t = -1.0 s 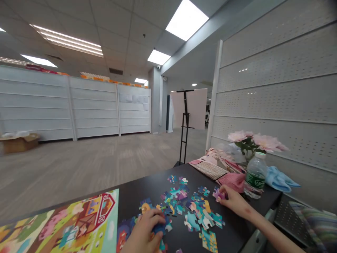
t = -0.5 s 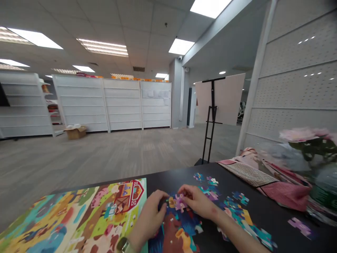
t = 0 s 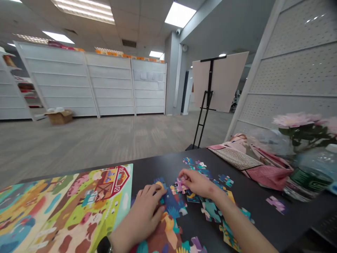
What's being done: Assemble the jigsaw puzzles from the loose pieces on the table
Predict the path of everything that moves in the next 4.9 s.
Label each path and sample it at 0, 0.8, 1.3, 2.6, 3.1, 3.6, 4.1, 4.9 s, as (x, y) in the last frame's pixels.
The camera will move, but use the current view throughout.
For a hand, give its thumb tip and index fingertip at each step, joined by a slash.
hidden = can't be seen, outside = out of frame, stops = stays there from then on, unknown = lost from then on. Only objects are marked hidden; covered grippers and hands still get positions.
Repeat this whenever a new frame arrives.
pink-purple puzzle piece: (181, 186) (194, 185) (169, 178) stops
orange and teal puzzle piece: (230, 196) (230, 196) (230, 196) (230, 196) (241, 196) (251, 195) (245, 193) (238, 193)
right hand: (184, 181)/(179, 180) (198, 182)/(192, 182) (198, 168)/(190, 163) unknown

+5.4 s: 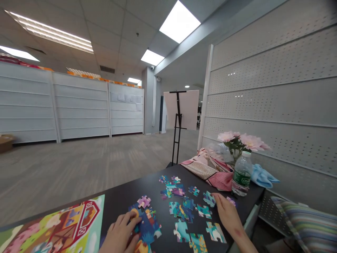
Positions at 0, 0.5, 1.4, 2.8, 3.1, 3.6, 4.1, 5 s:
pink-purple puzzle piece: (144, 202) (144, 202) (144, 202) (144, 202) (144, 202) (161, 192) (167, 203) (167, 204)
teal and blue puzzle piece: hidden hidden (176, 207) (186, 198) (156, 206) (158, 210) stops
right hand: (216, 196)/(210, 196) (210, 199)/(208, 197) (197, 193)/(194, 188) (185, 204)/(182, 201) (155, 199)/(155, 199) (159, 191)/(158, 190) (166, 201)/(165, 200) (170, 198)/(165, 200)

